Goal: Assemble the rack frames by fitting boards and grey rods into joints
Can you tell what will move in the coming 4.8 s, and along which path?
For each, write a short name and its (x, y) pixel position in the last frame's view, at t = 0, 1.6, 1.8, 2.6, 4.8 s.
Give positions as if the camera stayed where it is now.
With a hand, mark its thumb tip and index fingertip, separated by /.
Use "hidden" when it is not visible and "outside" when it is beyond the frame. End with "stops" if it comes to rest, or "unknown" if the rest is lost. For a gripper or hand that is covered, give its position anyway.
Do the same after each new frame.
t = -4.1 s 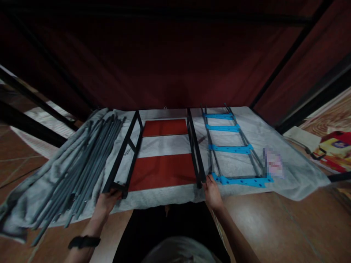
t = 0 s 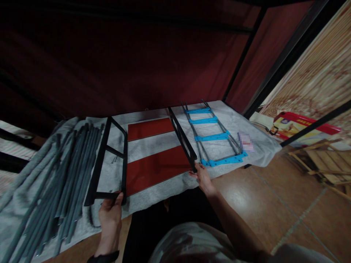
black metal side frame: (182, 137) (182, 139) (182, 139) (172, 143) (172, 143)
left hand: (123, 191)/(120, 192) (124, 196)/(122, 193) (122, 201)/(123, 195) (122, 199)/(123, 198) (123, 203)/(123, 202)
right hand: (194, 162)/(196, 166) (194, 171)/(197, 170) (199, 170)/(198, 159) (90, 185)/(100, 182) (98, 185)/(106, 180)

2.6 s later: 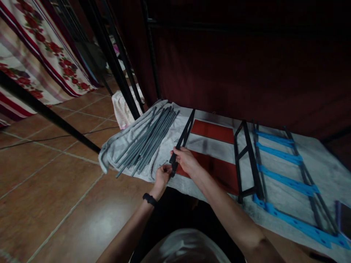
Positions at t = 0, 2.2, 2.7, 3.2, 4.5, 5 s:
right hand: (171, 148)/(174, 150) (174, 152)/(178, 151) (174, 152)/(178, 151) (176, 152)/(179, 151) (248, 198)/(243, 195) (245, 196)/(239, 193)

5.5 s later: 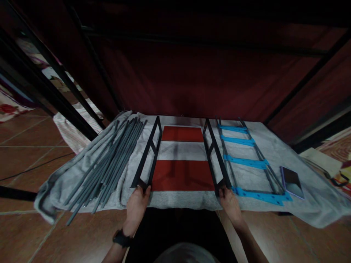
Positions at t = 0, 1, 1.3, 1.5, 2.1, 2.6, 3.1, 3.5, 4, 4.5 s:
red-brown wooden board: (182, 175) (179, 178) (180, 179) (181, 180) (180, 190) (180, 191) (176, 192) (172, 194) (161, 196) (158, 196)
left hand: (149, 188)/(145, 193) (144, 181)/(142, 172) (143, 181)/(141, 172) (144, 181)/(140, 171) (145, 185)/(143, 171) (149, 186)/(145, 173) (149, 188)/(145, 173) (149, 191)/(147, 176) (127, 195)/(133, 190) (133, 186)/(137, 185)
right hand: (223, 191)/(219, 190) (176, 161)/(178, 164) unknown

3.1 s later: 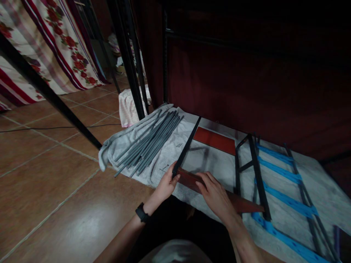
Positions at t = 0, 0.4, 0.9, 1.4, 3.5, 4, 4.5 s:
small metal screw: (162, 170) (162, 170) (158, 169) hidden (168, 165) (173, 164) hidden
left hand: (179, 175)/(178, 162) (177, 178)/(179, 165) (157, 173)/(161, 171) (163, 168)/(165, 168) (169, 162)/(170, 162) (173, 164)/(173, 164) unknown
right hand: (199, 182)/(195, 175) (185, 178)/(174, 166) (187, 177)/(174, 167) (186, 178)/(175, 167) (191, 175)/(180, 164) (190, 175)/(179, 164) (191, 177)/(179, 167)

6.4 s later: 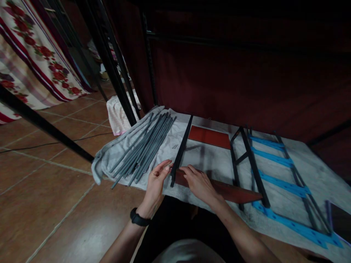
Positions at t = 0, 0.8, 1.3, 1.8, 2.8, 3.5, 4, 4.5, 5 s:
red-brown wooden board: (214, 188) (214, 190) (215, 189) (215, 188) (205, 182) (204, 180) (202, 181) stops
small metal screw: hidden hidden hidden hidden (291, 213) (265, 193) (264, 193) (263, 191) hidden
left hand: (170, 167)/(170, 162) (171, 166)/(170, 173) (159, 171)/(162, 167) (157, 176)/(160, 177) (266, 203)/(269, 193) (262, 203)/(259, 185) (248, 193)/(256, 183) (246, 190)/(254, 180) (246, 190)/(255, 180)
right hand: (186, 176)/(178, 171) (187, 177)/(178, 171) (190, 178)/(181, 166) (210, 197)/(200, 182) (297, 220)/(289, 217) (269, 196)/(263, 193) (268, 195)/(263, 192) (267, 192)/(261, 192) (265, 185)/(255, 194)

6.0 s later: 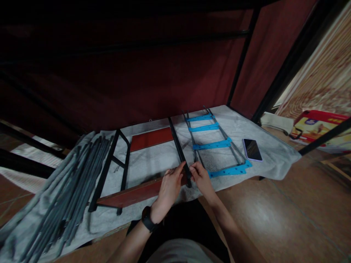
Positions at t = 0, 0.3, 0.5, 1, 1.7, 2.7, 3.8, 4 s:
left hand: (180, 175)/(185, 162) (180, 175)/(186, 163) (180, 176)/(187, 164) (181, 176)/(188, 164) (181, 175)/(187, 163) (86, 199)/(96, 206) (89, 205)/(92, 212) (85, 206)/(92, 206)

